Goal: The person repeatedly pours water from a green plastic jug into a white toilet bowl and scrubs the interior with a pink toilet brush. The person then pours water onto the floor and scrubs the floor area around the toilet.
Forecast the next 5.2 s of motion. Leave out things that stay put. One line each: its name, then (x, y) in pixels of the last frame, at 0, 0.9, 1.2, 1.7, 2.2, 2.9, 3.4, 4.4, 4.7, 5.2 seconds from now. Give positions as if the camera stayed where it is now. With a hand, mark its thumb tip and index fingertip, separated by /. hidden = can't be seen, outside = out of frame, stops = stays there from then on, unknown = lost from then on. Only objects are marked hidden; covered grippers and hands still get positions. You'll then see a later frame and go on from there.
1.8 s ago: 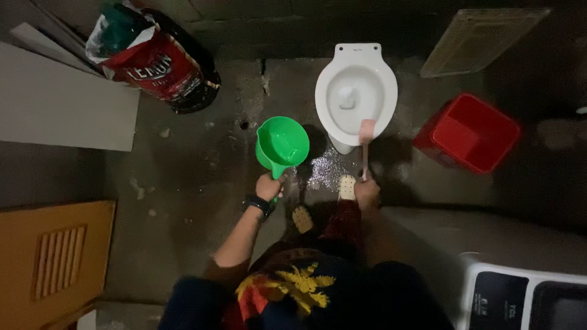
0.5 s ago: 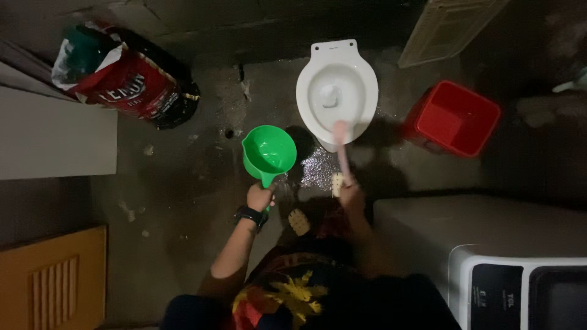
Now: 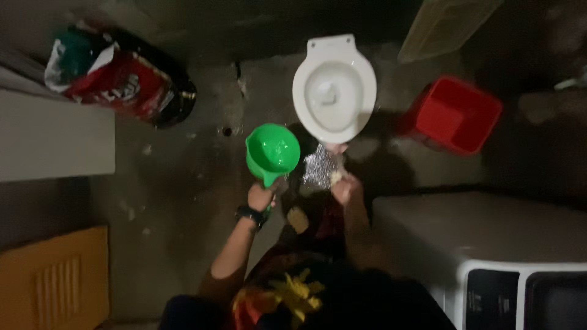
green plastic jug: (272, 152) (272, 150) (274, 148) (287, 122) (286, 105) (288, 70) (295, 38) (273, 17) (268, 26) (267, 44)
pink toilet brush: (338, 161) (356, 146) (366, 120) (355, 127) (363, 115) (313, 143) (329, 68) (320, 57) (314, 79) (319, 84)
left hand: (278, 184)/(273, 197) (277, 182)/(275, 190) (277, 185)/(278, 189) (292, 153)/(291, 167) (293, 138)/(291, 148) (291, 110)/(284, 114) (298, 90)/(290, 87) (287, 70)/(279, 79) (286, 76)/(277, 81) (284, 89)/(276, 92)
right hand: (339, 179)/(342, 172) (353, 176)/(357, 172) (366, 155)/(370, 153) (373, 143)/(375, 140) (371, 139)/(373, 134) (338, 147)/(335, 139) (330, 78)/(332, 63) (339, 74)/(335, 69) (341, 88)/(341, 91) (334, 97)/(333, 92)

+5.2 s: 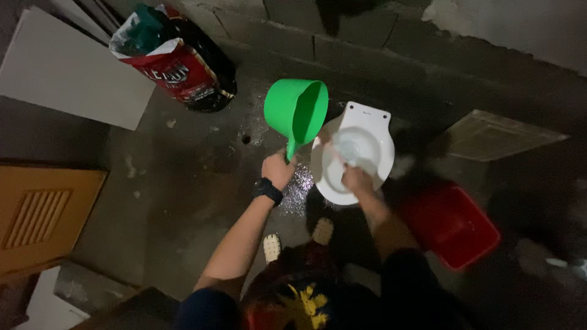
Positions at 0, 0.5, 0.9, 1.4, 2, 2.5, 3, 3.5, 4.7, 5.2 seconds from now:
green plastic jug: (296, 111) (285, 135) (266, 148) (260, 153) (262, 152) (292, 156) (298, 151) (344, 170) (377, 180) (464, 200)
pink toilet brush: (335, 153) (331, 175) (344, 192) (353, 192) (342, 195) (320, 201) (304, 228) (298, 185) (334, 132) (335, 166)
left hand: (294, 156)/(287, 153) (286, 176)/(279, 172) (273, 187)/(266, 184) (266, 193)/(261, 188) (269, 189)/(267, 190) (280, 179)/(295, 198) (297, 194)/(296, 196) (304, 208)/(306, 194) (342, 189)/(340, 196) (340, 185)/(344, 187)
right hand: (342, 172)/(344, 166) (346, 200)/(345, 189) (358, 216)/(357, 206) (356, 207)/(357, 201) (346, 209)/(348, 203) (319, 198)/(315, 202) (300, 199)/(295, 206) (313, 194)/(306, 192) (335, 213)/(328, 209) (407, 219)/(401, 211)

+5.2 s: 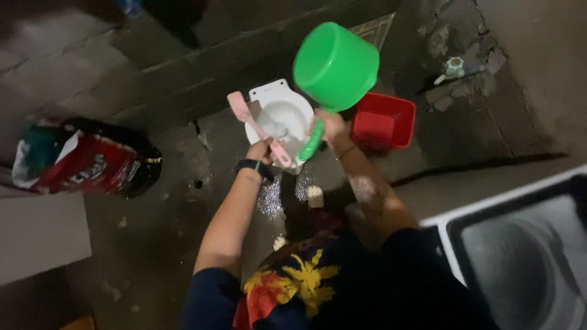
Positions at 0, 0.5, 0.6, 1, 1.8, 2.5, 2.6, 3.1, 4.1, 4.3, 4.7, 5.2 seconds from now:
green plastic jug: (336, 69) (397, 102) (409, 104) (416, 111) (395, 100) (299, 37) (277, 38) (259, 56) (254, 81) (264, 75) (295, 88) (304, 95)
pink toilet brush: (257, 127) (285, 104) (303, 91) (323, 80) (307, 94) (284, 116) (274, 120) (243, 108) (214, 122) (234, 122) (257, 151) (247, 142)
left hand: (271, 137)/(276, 138) (297, 120)/(300, 125) (312, 113)/(315, 120) (322, 98)/(325, 105) (306, 108)/(307, 120) (289, 106)/(291, 110) (281, 105)/(281, 109) (254, 119)/(254, 128) (229, 132)/(214, 128) (242, 135)/(243, 135) (268, 161)/(262, 159) (263, 163)/(258, 163)
right hand: (318, 110)/(313, 110) (391, 113)/(395, 118) (396, 114)/(400, 119) (405, 115)/(407, 120) (393, 117)/(390, 121) (300, 76)/(299, 75) (282, 76)/(281, 82) (267, 90)/(271, 101) (268, 110)/(271, 122) (278, 108)/(282, 120) (307, 117)/(307, 124) (312, 125)/(313, 131)

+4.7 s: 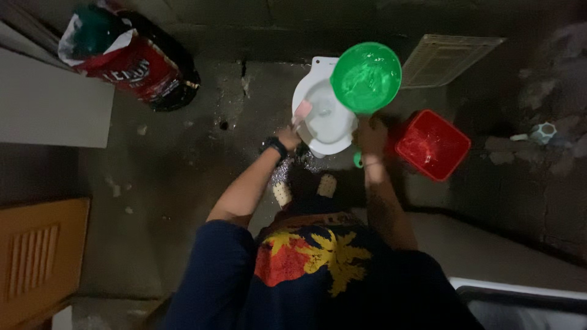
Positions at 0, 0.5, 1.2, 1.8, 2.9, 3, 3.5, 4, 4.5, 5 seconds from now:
green plastic jug: (366, 79) (371, 89) (380, 104) (383, 105) (394, 127) (398, 125) (404, 132) (404, 137) (403, 141) (400, 145)
pink toilet brush: (297, 121) (292, 108) (322, 63) (328, 55) (352, 79) (349, 80) (335, 77) (326, 81) stops
left hand: (304, 136)/(299, 130) (298, 136)/(293, 133) (316, 77)/(313, 79) (316, 75)/(314, 76) (334, 96)/(332, 93) (331, 98)/(329, 95) (324, 100)/(325, 89) (318, 101)/(315, 92) (313, 102)/(308, 99) (312, 100)/(308, 97)
right hand: (364, 115)/(361, 121) (364, 123)/(362, 130) (371, 130)/(365, 140) (371, 134)/(364, 142) (383, 151)/(376, 160) (384, 150)/(376, 160) (393, 153)/(381, 165) (393, 159)/(381, 171) (392, 161)/(381, 174) (388, 164)/(378, 176)

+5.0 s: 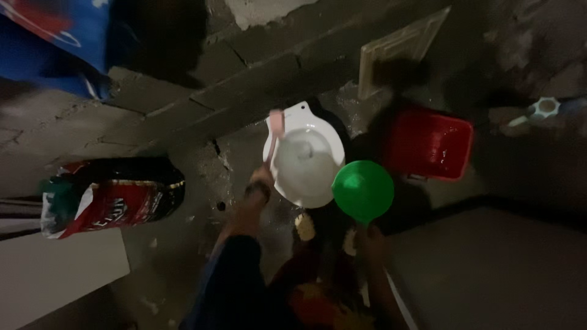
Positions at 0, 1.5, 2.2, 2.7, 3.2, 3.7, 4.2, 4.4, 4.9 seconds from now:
green plastic jug: (363, 191) (363, 197) (364, 198) (360, 189) (343, 145) (343, 148) (348, 144) (348, 143) (349, 150)
pink toilet brush: (273, 143) (291, 123) (296, 135) (278, 141) (264, 151) (267, 151) (272, 149) (265, 154) (265, 155)
left hand: (269, 171)/(266, 167) (289, 153)/(286, 146) (289, 160)/(288, 151) (273, 167)/(271, 152) (263, 180)/(261, 177) (266, 183)/(263, 170) (270, 179)/(267, 179) (267, 185)/(264, 185) (264, 186)/(262, 187)
right hand: (359, 218)/(357, 230) (362, 226)/(359, 241) (364, 222)/(361, 238) (360, 215)/(359, 232) (346, 179)/(345, 185) (344, 182)/(343, 186) (347, 173)/(343, 177) (346, 174)/(343, 179) (345, 181)/(344, 191)

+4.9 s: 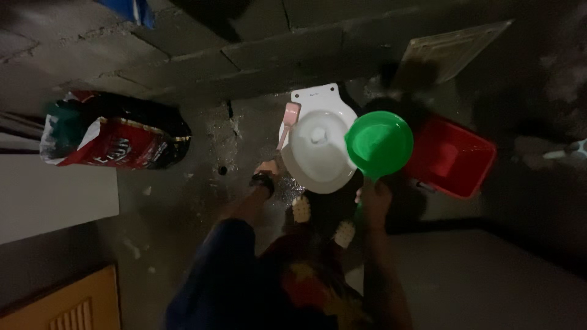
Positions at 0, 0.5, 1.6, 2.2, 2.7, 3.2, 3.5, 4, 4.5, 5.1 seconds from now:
green plastic jug: (379, 145) (376, 154) (372, 169) (372, 173) (388, 178) (384, 192) (394, 189) (404, 193) (390, 195) (386, 193)
pink toilet brush: (285, 132) (273, 156) (279, 138) (315, 104) (341, 111) (334, 113) (349, 168) (335, 188) (323, 193) (297, 185)
left hand: (278, 163)/(275, 164) (265, 187)/(262, 190) (269, 174)/(268, 177) (306, 124)/(304, 120) (327, 132)/(325, 131) (328, 134)/(328, 124) (333, 183)/(337, 171) (324, 195)/(318, 195) (310, 216)/(305, 216) (300, 224)/(293, 223)
right hand: (367, 176)/(364, 185) (366, 186)/(362, 195) (364, 199)/(361, 211) (366, 205)/(364, 214) (375, 215)/(372, 227) (378, 219)/(376, 230) (383, 218)/(378, 232) (387, 222)/(384, 235) (378, 219)/(372, 234) (375, 223)/(369, 232)

